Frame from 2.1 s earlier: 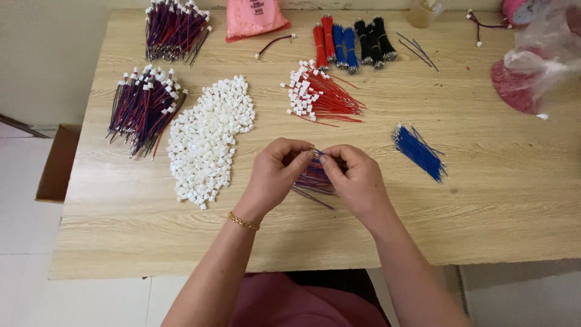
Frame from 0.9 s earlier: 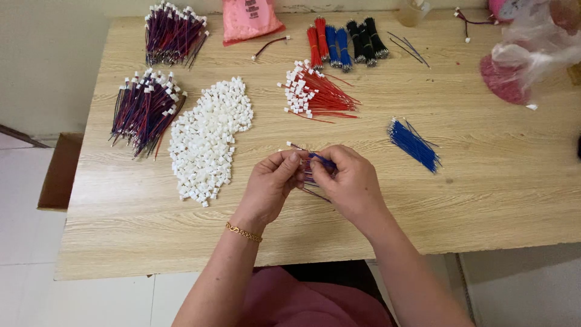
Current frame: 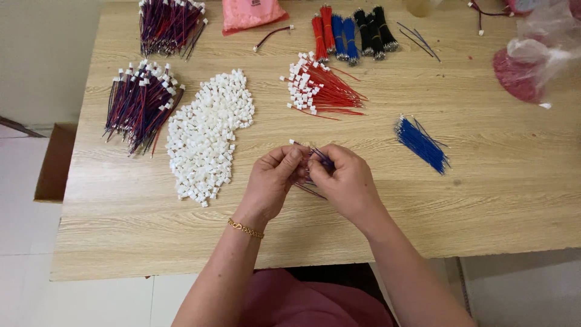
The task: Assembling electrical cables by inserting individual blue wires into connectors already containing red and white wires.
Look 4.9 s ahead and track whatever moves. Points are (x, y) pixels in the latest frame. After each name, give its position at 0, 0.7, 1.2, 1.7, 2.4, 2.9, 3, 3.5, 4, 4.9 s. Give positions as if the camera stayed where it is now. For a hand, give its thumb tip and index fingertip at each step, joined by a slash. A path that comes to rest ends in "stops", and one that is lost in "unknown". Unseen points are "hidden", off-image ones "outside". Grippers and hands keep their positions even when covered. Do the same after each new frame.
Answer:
small bunch of blue wires: (324, 160) (326, 163) (328, 164) (327, 165) (324, 162) (323, 165) (322, 166) (325, 162) (330, 131) (329, 159)
red wire with white connector: hidden hidden hidden hidden hidden hidden hidden hidden (313, 115) (315, 157)
left hand: (299, 149)/(308, 151) (295, 151)/(305, 154) (296, 156)/(307, 160) (301, 157)/(307, 158) (297, 153)/(304, 154) (299, 154)/(305, 160) (298, 154)/(304, 161) (307, 156)/(309, 162) (292, 113)/(285, 99) (307, 150)/(310, 147)
right hand: (309, 164)/(313, 163) (314, 167)/(316, 165) (314, 169)/(318, 168) (317, 166)/(322, 166) (311, 165)/(314, 164) (311, 165)/(317, 165) (310, 166)/(314, 166) (315, 163)/(316, 161) (331, 136)/(327, 135) (321, 157)/(320, 153)

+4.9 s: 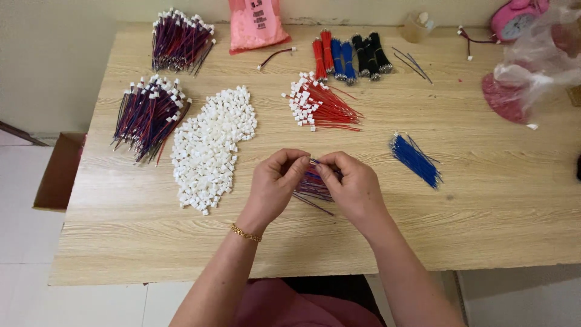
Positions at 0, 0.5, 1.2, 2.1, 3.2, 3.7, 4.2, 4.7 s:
small bunch of blue wires: (327, 167) (330, 171) (327, 172) (321, 159) (311, 165) (313, 167) (313, 160) (336, 136)
red wire with white connector: (313, 165) (311, 173) (308, 171) (303, 162) (299, 161) (302, 163) (303, 157) hidden
left hand: (306, 159)/(309, 156) (298, 163)/(309, 157) (298, 168)/(305, 161) (294, 155)/(299, 152) (289, 154)/(292, 153) (296, 158)/(298, 155) (293, 149)/(293, 143) (316, 132)/(315, 127)
right hand: (319, 165)/(319, 162) (321, 170)/(322, 167) (314, 174)/(318, 174) (311, 158)/(310, 158) (304, 168)/(308, 161) (306, 168)/(311, 167) (307, 165)/(310, 159) (339, 139)/(337, 136)

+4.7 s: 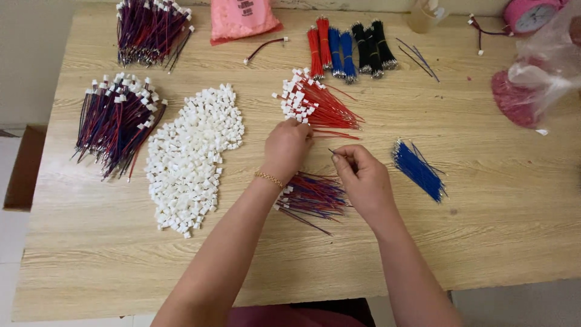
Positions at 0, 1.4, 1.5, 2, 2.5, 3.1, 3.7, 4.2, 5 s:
red wire with white connector: (332, 134) (303, 214) (301, 215) (298, 213) (302, 201) (304, 178) hidden hidden hidden
red wire with white connector: hidden (321, 172) (321, 172) (321, 172) (321, 172) (314, 144) (319, 159) (313, 176) (304, 165)
small pile of red and blue cables with connectors: (311, 195) (311, 195) (311, 195) (311, 195) (311, 195) (311, 195) (314, 200) (304, 211) (304, 211)
left hand: (311, 140)/(309, 134) (292, 206)/(293, 195) (291, 207)/(294, 196) (287, 206)/(290, 195) (295, 203)/(297, 194) (278, 182)/(282, 173) (304, 198)/(301, 183) (299, 173)/(301, 164) (277, 171)/(280, 166)
right hand: (338, 158)/(336, 154) (314, 222)/(317, 224) (314, 225)/(316, 227) (309, 218)/(312, 222) (306, 209)/(309, 210) (319, 156)/(326, 153) (332, 169)/(332, 171) (331, 178)/(331, 177) (416, 157)/(424, 158)

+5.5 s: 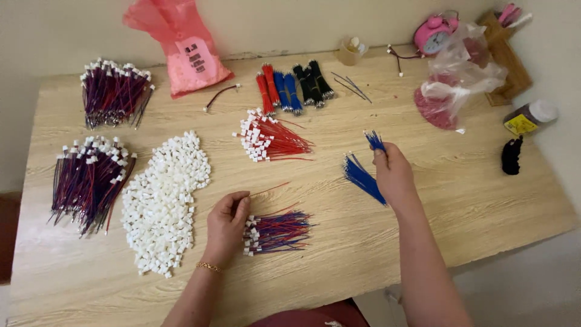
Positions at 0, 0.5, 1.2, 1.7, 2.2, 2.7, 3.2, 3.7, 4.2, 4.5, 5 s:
thick bunch of blue wires: (377, 145) (279, 197) (256, 172) (253, 194) (266, 200) (270, 206) (267, 206) (266, 207) (268, 198) (263, 194) (304, 149)
red wire with white connector: (267, 190) (250, 166) (248, 195) (257, 204) (258, 212) (259, 209) (255, 207) (253, 201) (258, 198) (255, 196) (275, 203)
left hand: (245, 199)/(248, 192) (226, 165)/(234, 159) (223, 192)/(226, 183) (242, 199)/(245, 195) (236, 206)/(240, 203) (237, 203)/(242, 196) (236, 203)/(244, 195) (245, 199)/(249, 193) (250, 197)/(254, 194) (252, 192)/(255, 191) (254, 167)/(251, 160)
right hand: (379, 151)/(374, 148) (289, 208)/(279, 205) (251, 177)/(250, 180) (247, 198)/(248, 200) (250, 207)/(249, 201) (257, 211)/(257, 208) (256, 212)/(261, 214) (257, 211)/(264, 209) (259, 199)/(264, 196) (259, 196)/(263, 195) (299, 150)/(298, 154)

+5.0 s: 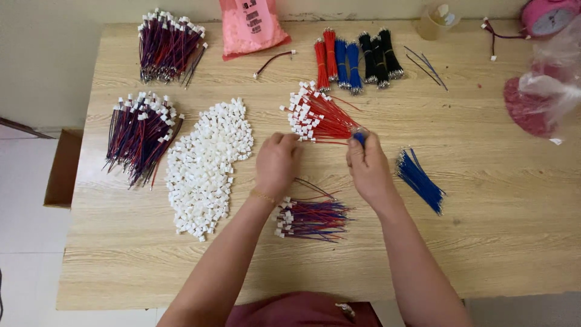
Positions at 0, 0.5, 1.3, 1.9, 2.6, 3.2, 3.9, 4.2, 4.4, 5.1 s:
thick bunch of blue wires: (360, 138) (335, 158) (323, 190) (330, 193) (334, 197) (330, 201) (329, 196) (326, 192) (356, 169) (351, 162)
red wire with white connector: (327, 143) (311, 149) (327, 168) (321, 179) (322, 179) (319, 182) (314, 186) (311, 186) (317, 183) (321, 186)
red wire with white connector: hidden hidden hidden hidden hidden hidden (346, 169) (346, 169) (346, 169) (325, 156)
left hand: (300, 148)/(297, 139) (296, 152)/(295, 150) (298, 182)/(298, 173) (298, 186)/(303, 181) (299, 187)/(305, 177) (296, 188)/(300, 176) (306, 190)/(310, 179) (307, 188)/(310, 180) (300, 177)/(306, 171) (308, 150)/(309, 149)
right hand: (354, 139)/(351, 142) (325, 158)/(323, 165) (309, 193)/(311, 194) (312, 196)/(314, 196) (317, 200)/(318, 199) (316, 203)/(319, 197) (317, 198)/(324, 195) (317, 194)/(320, 188) (340, 174)/(340, 176) (343, 160)/(343, 171)

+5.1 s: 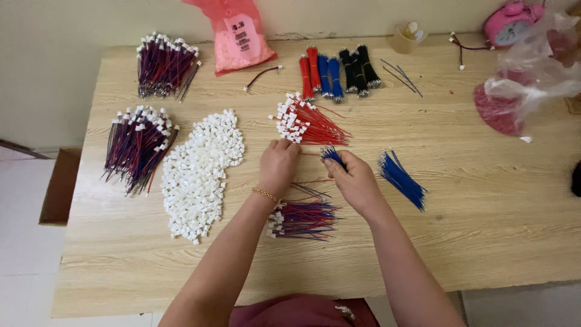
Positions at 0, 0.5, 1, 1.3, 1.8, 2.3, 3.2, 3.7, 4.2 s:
thick bunch of blue wires: (334, 158) (314, 175) (316, 179) (313, 182) (312, 183) (309, 183) (336, 148) (326, 158) (328, 166)
red wire with white connector: (311, 154) (297, 180) (299, 189) (295, 190) (294, 192) (293, 186) (308, 182) stops
left hand: (297, 153)/(298, 152) (299, 179)/(297, 168) (295, 181)/(297, 177) (287, 182)/(292, 174) (285, 184)/(287, 172) (288, 182)/(290, 172) (297, 156)/(297, 147) (292, 148)/(292, 142) (290, 157)/(290, 152)
right hand: (326, 157)/(327, 167) (305, 178)/(308, 176) (306, 182)/(307, 183) (301, 188)/(306, 187) (299, 187)/(307, 186) (298, 186)/(305, 185) (333, 152)/(330, 157) (320, 158)/(320, 161) (317, 168)/(317, 165)

